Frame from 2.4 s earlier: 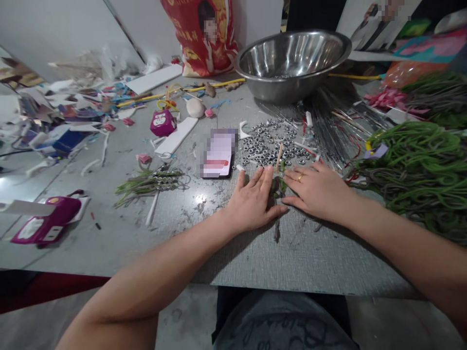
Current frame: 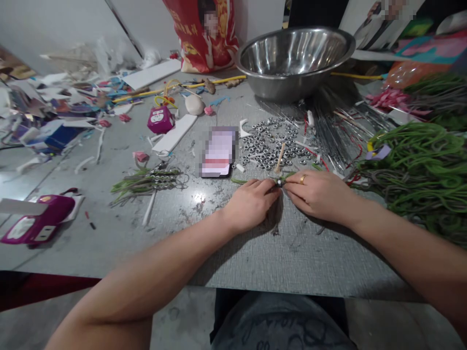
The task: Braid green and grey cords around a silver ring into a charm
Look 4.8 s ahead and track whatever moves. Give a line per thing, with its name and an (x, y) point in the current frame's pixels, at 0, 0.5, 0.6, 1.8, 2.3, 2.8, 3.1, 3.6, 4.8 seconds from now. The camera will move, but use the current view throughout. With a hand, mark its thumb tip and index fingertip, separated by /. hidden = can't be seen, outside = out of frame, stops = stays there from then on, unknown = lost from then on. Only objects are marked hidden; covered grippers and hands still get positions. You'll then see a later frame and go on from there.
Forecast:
left hand: (273, 197)/(278, 193) (269, 199)/(281, 192) (268, 201)/(280, 192) (270, 184)/(267, 186) (262, 187)/(267, 188) (264, 191)/(273, 192) (261, 192)/(272, 193) (258, 193)/(273, 193) (266, 188)/(266, 185)
right hand: (288, 191)/(285, 191) (289, 196)/(280, 187) (290, 199)/(281, 188) (287, 181)/(283, 182) (291, 182)/(285, 177) (297, 191)/(278, 190) (295, 193)/(277, 191) (299, 193)/(279, 190) (293, 180)/(289, 179)

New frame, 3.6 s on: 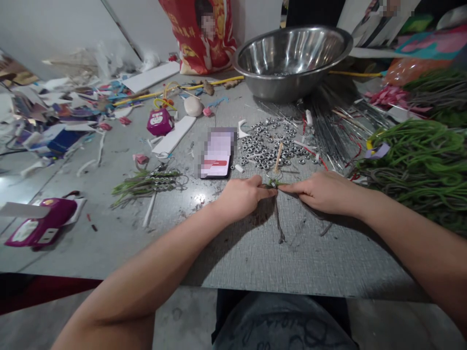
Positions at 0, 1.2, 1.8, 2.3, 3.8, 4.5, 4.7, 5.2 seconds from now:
left hand: (258, 193)/(272, 193) (264, 188)/(265, 185) (266, 184)/(265, 185) (264, 188)/(267, 187) (266, 198)/(263, 200) (276, 227)/(253, 205) (280, 216)/(251, 208) (270, 196)/(254, 201)
right hand: (298, 192)/(278, 190) (292, 180)/(288, 179) (278, 185)/(277, 182) (286, 180)/(280, 181) (293, 200)/(296, 204) (306, 226)/(315, 229) (313, 227)/(319, 234) (309, 195)/(324, 200)

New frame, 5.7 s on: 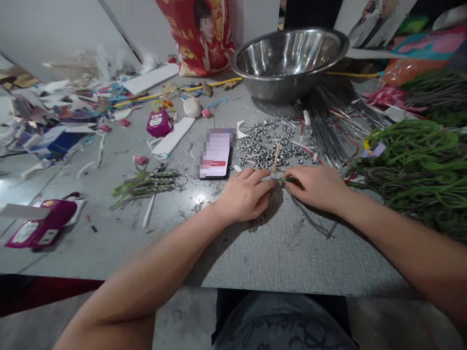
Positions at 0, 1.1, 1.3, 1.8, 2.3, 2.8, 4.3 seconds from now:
left hand: (267, 194)/(274, 185) (261, 188)/(272, 187) (262, 187)/(273, 186) (262, 189)/(273, 187) (267, 194)/(273, 196) (264, 192)/(270, 196) (265, 192)/(275, 189)
right hand: (288, 182)/(285, 180) (290, 172)/(286, 169) (290, 171)/(290, 170) (296, 162)/(297, 170) (274, 188)/(277, 192) (277, 193)/(283, 193) (285, 182)/(283, 184)

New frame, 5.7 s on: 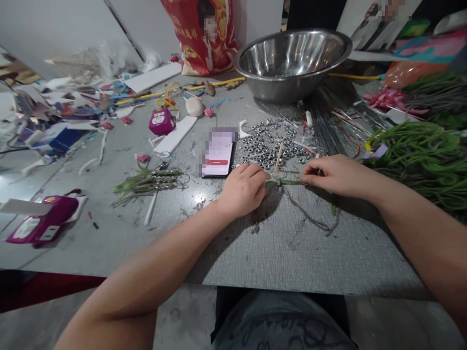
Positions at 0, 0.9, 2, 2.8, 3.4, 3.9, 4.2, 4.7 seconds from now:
left hand: (262, 180)/(268, 180) (255, 181)/(248, 183) (283, 186)/(281, 199) (286, 184)/(275, 195) (279, 188)/(278, 191) (274, 189)/(275, 190) (274, 190)/(276, 190) (275, 190)/(273, 193)
right hand: (301, 179)/(305, 183) (319, 190)/(331, 194) (286, 191)/(269, 181) (286, 187)/(278, 191) (290, 187)/(288, 194) (286, 190)/(286, 195) (285, 190)/(285, 195) (283, 191)/(281, 194)

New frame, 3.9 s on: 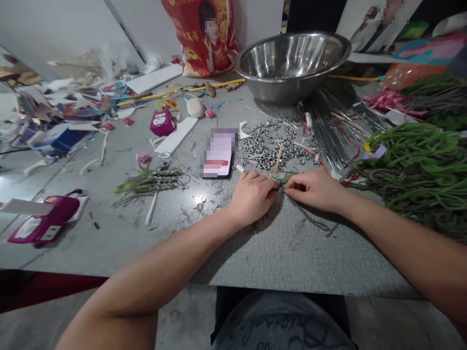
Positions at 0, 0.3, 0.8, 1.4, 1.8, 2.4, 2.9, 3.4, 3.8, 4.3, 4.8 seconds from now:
green and grey cord charm on a silver ring: (282, 187) (281, 187) (280, 187) (280, 187) (275, 187) (278, 189) (276, 187) (277, 188) (276, 187) (273, 187) (261, 190)
left hand: (274, 190)/(275, 190) (274, 191)/(276, 190) (275, 190)/(273, 193) (272, 191)/(272, 194) (256, 189)/(256, 191) (277, 203)/(274, 188) (264, 187)/(264, 191) (271, 190)/(277, 181) (266, 189)/(272, 186) (254, 190)/(253, 194) (247, 191)/(241, 188)
right hand: (286, 190)/(286, 195) (285, 190)/(285, 195) (283, 191)/(281, 195) (282, 193)/(275, 189) (282, 194)/(277, 190) (283, 194)/(278, 191) (281, 194)/(278, 190) (282, 194)/(280, 192) (281, 194)/(279, 192) (281, 194)/(278, 191) (275, 222)/(261, 207)

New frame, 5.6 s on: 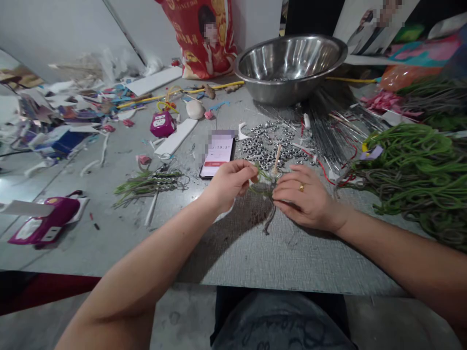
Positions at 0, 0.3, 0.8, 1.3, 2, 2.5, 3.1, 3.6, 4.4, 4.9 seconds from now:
green and grey cord charm on a silver ring: (267, 189) (274, 187) (280, 185) (281, 186) (279, 185) (279, 188) (277, 188) (276, 187) (277, 186) (278, 191)
left hand: (257, 169)/(254, 176) (273, 183)/(270, 188) (279, 192)/(287, 178) (276, 186)/(278, 191) (273, 186)/(278, 191) (272, 188)/(275, 193) (270, 192)/(271, 195) (271, 192)/(272, 195) (272, 193)/(272, 196) (276, 199)/(276, 193)
right hand: (277, 202)/(271, 204) (278, 194)/(273, 199) (285, 186)/(283, 192) (285, 184)/(283, 188) (279, 185)/(283, 190) (277, 193)/(278, 189) (279, 195)/(277, 190) (280, 190)/(278, 190) (281, 192)/(281, 197) (282, 192)/(282, 197)

